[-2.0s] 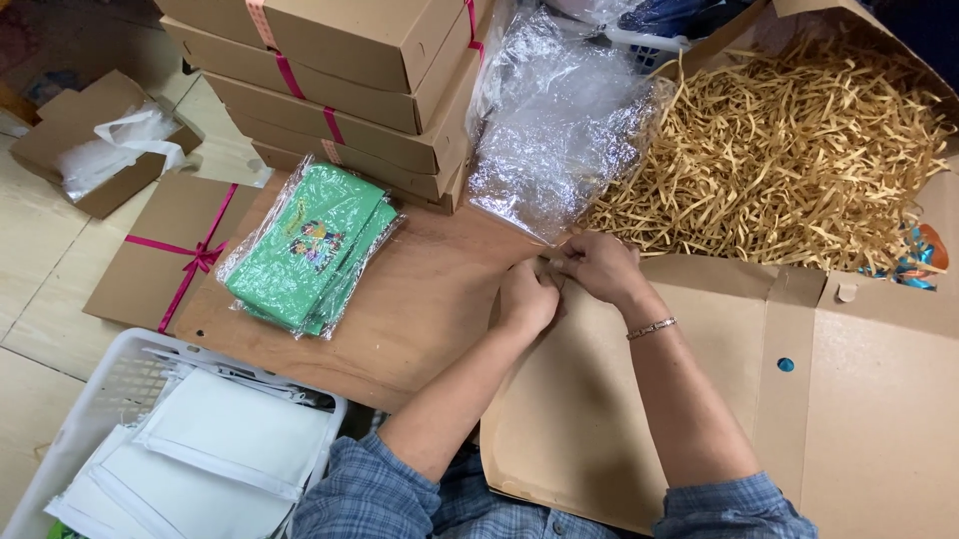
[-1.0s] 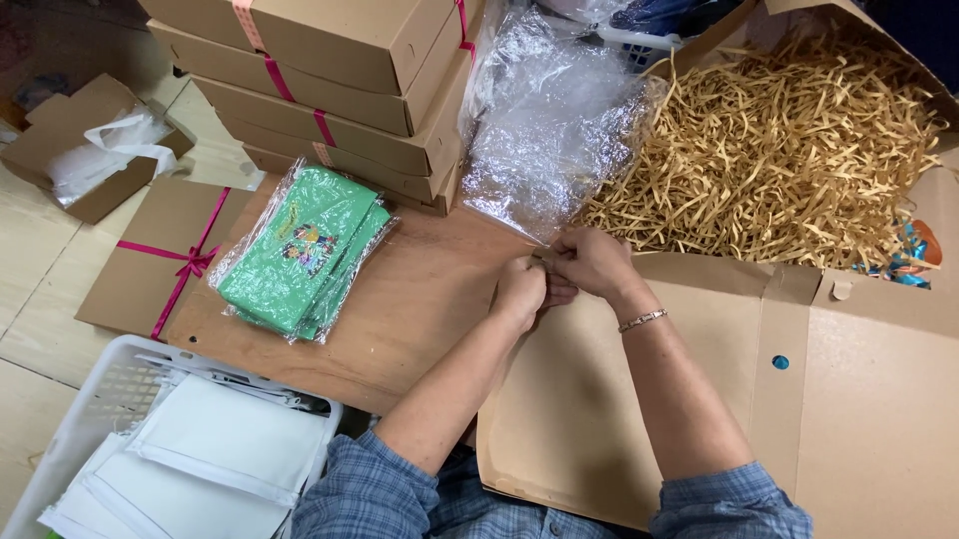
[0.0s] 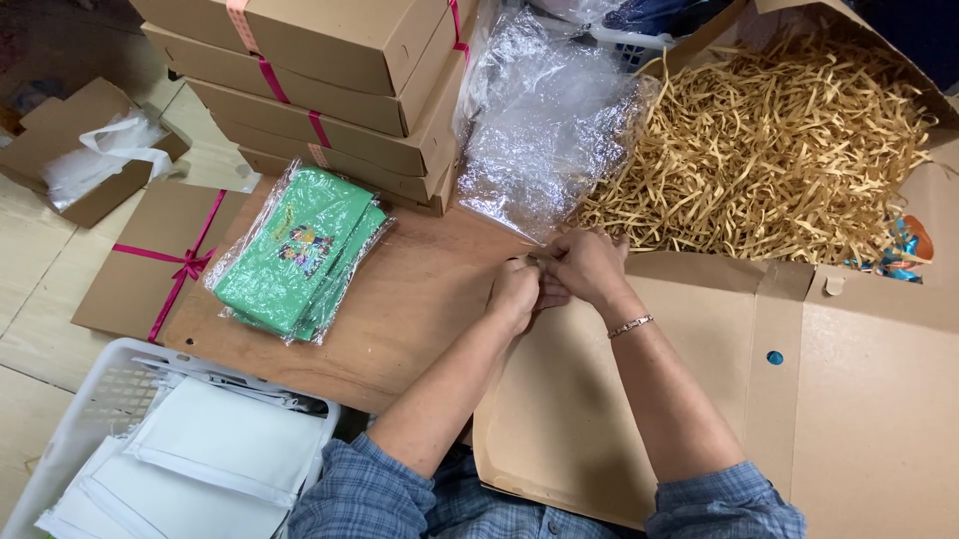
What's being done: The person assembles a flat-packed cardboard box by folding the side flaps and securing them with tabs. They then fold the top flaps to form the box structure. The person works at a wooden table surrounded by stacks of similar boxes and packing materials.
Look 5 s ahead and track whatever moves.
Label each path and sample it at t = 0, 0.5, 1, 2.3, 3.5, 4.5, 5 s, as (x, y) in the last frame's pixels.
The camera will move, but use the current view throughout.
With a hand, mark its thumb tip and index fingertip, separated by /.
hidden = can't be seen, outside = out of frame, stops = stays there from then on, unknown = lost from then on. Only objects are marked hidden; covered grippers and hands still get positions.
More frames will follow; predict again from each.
brown cardboard folding box: (752, 401) (750, 400) (757, 403) (764, 409) (750, 408) (761, 422) (714, 391)
left hand: (540, 274)/(560, 270) (544, 277)/(544, 270) (545, 272)/(550, 274) (545, 254)/(550, 254) (545, 255)/(543, 255) (541, 236)/(543, 237) (572, 315)/(571, 306)
right hand: (546, 265)/(545, 261) (545, 264)/(547, 257) (548, 267)/(555, 257) (573, 265)/(574, 258) (555, 271)/(556, 268) (617, 299)/(615, 291) outside/(674, 459)

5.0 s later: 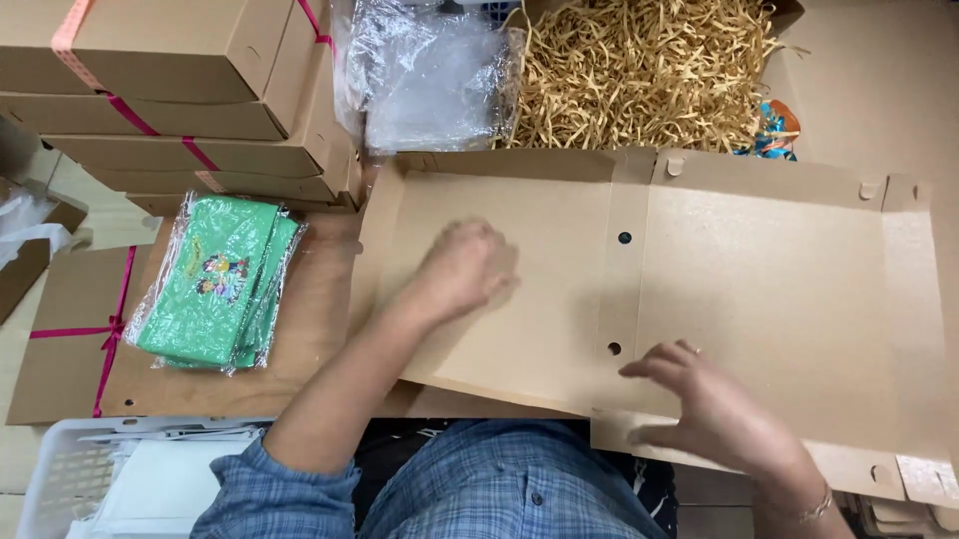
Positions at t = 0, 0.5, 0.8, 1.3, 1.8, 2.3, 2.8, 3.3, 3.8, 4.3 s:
brown cardboard folding box: (637, 296) (634, 296) (634, 277) (637, 256) (627, 254) (624, 243) (615, 238) (616, 241) (609, 235) (616, 248)
left hand: (496, 265)/(495, 257) (539, 410)/(547, 387) (550, 374)/(561, 369) (608, 377)/(607, 350) (588, 325)/(579, 332) (583, 352)/(569, 343) (540, 340)/(533, 341) (561, 342)/(550, 328) (570, 345)/(564, 323) (565, 345)/(552, 354)
right hand: (631, 442)/(621, 369) (663, 420)/(649, 410) (666, 378)/(665, 370) (666, 332)/(661, 327) (689, 323)/(693, 326) (657, 278)/(659, 275) (663, 276)/(658, 272) (652, 291)/(652, 287) (571, 330)/(580, 317) (767, 305)/(860, 295)

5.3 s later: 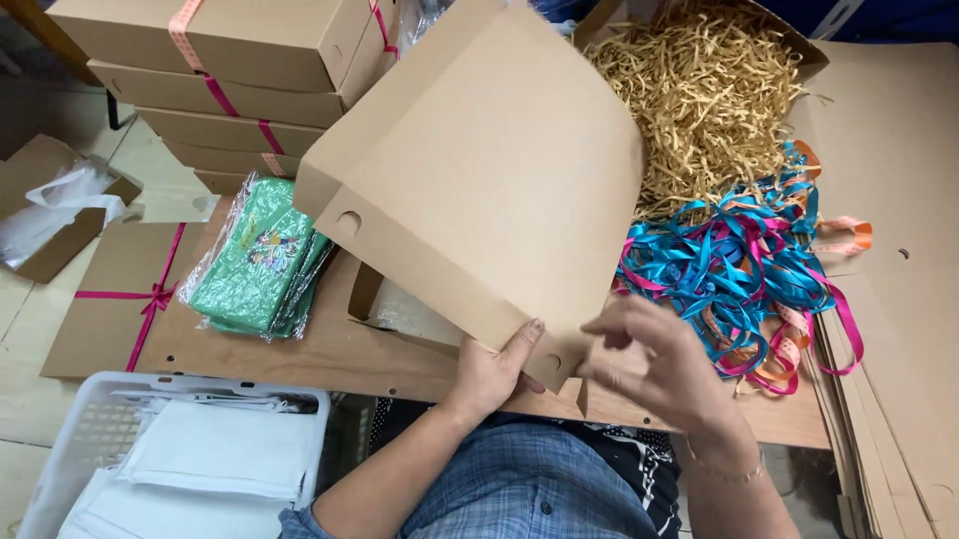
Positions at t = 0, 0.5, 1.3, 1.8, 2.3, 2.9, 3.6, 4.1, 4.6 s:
left hand: (541, 325)/(537, 326) (549, 319)/(547, 345) (559, 316)/(568, 303) (587, 392)/(575, 339) (556, 340)/(549, 356) (549, 305)/(551, 302) (550, 311)/(557, 296) (555, 301)/(565, 288) (555, 295)/(562, 282)
right hand: (578, 367)/(580, 327) (568, 356)/(571, 351) (595, 374)/(605, 328) (566, 322)/(571, 306) (568, 302)/(573, 288) (564, 300)/(561, 304) (560, 305)/(563, 318) (563, 302)/(566, 298) (563, 302)/(567, 299)

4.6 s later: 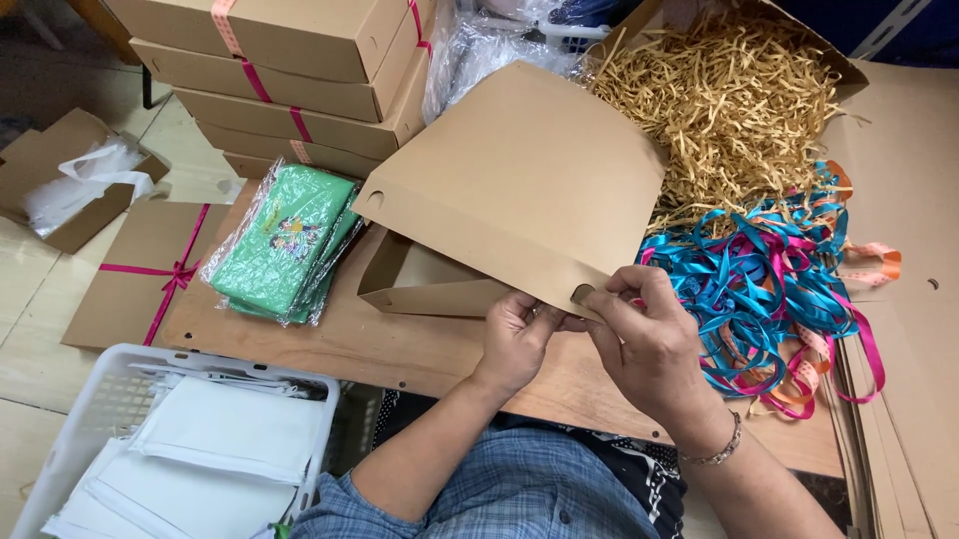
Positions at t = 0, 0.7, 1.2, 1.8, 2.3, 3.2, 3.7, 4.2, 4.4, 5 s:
brown cardboard folding box: (512, 195) (514, 194) (516, 194) (516, 197) (516, 194) (520, 197) (516, 197) (514, 200) (515, 198) (504, 230)
left hand: (572, 301)/(580, 288) (581, 309)/(582, 293) (577, 314)/(579, 295) (574, 314)/(575, 295) (581, 316)/(580, 299) (582, 311)/(575, 293) (584, 313)/(570, 292) (583, 320)/(570, 293) (577, 327)/(565, 293) (577, 368)/(562, 358)
right hand: (581, 308)/(586, 306) (578, 312)/(583, 303) (589, 311)/(591, 319) (598, 313)/(597, 329) (587, 312)/(590, 315) (581, 329)/(585, 330) (603, 324)/(605, 321) (598, 330)/(601, 329) (591, 332)/(597, 334) (634, 329)/(631, 341)

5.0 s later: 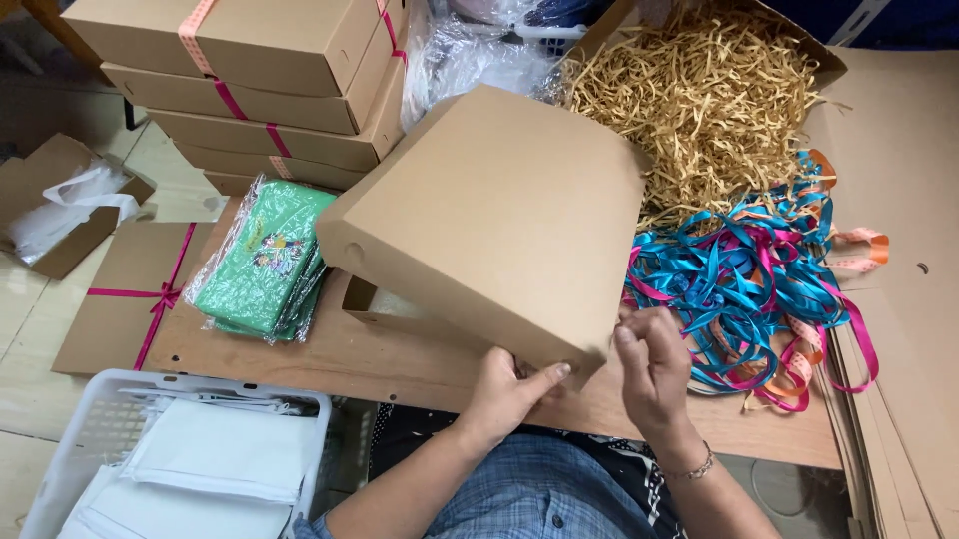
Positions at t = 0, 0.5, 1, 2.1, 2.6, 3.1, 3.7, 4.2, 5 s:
brown cardboard folding box: (487, 232) (500, 245) (532, 259) (550, 299) (551, 306) (565, 240) (564, 258) (605, 218) (596, 214)
left hand: (568, 368)/(553, 358) (511, 428)/(523, 399) (406, 222)/(386, 213) (416, 284)/(411, 271) (426, 282)/(431, 259) (439, 235)/(438, 227) (433, 270)/(447, 257) (530, 320)/(521, 296) (539, 318)/(532, 327)
right hand: (621, 326)/(619, 338) (607, 304)/(616, 277) (626, 332)/(656, 255) (717, 289)/(720, 276) (684, 359)/(712, 277) (708, 205)/(742, 139) (745, 306)/(753, 292) (745, 233)/(763, 208) (611, 361)/(628, 303)

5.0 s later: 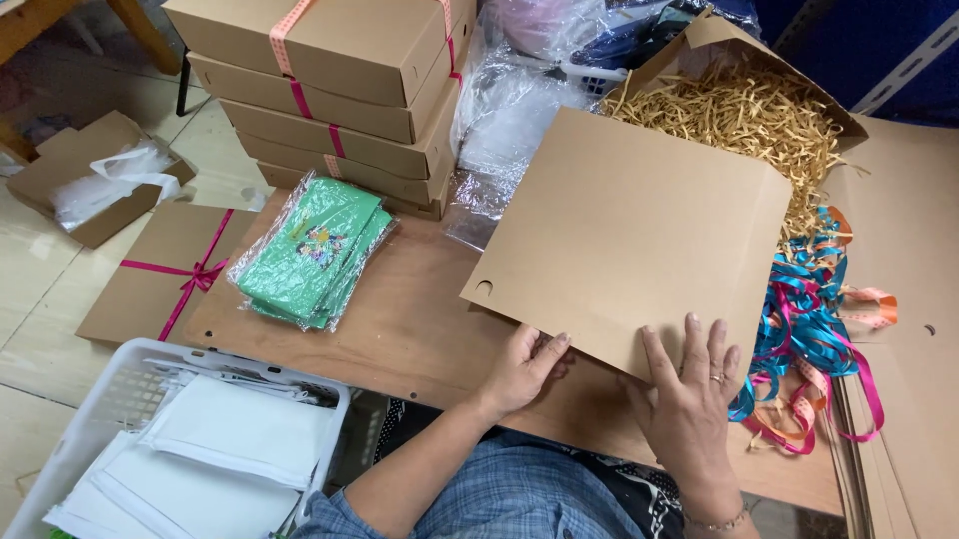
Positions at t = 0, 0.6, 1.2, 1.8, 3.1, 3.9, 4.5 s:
brown cardboard folding box: (629, 247) (659, 243) (670, 248) (682, 254) (672, 259) (659, 252) (673, 244)
left hand: (564, 338)/(555, 347) (496, 290)/(481, 279) (517, 291)/(516, 280) (521, 293)/(536, 259) (538, 298)/(509, 278) (539, 288)/(521, 280) (554, 283)/(542, 286)
right hand: (630, 388)/(652, 332) (748, 307)/(736, 285) (769, 323)/(763, 291) (569, 326)/(586, 308) (563, 308)/(564, 313) (566, 338)/(570, 326) (566, 284)/(563, 278)

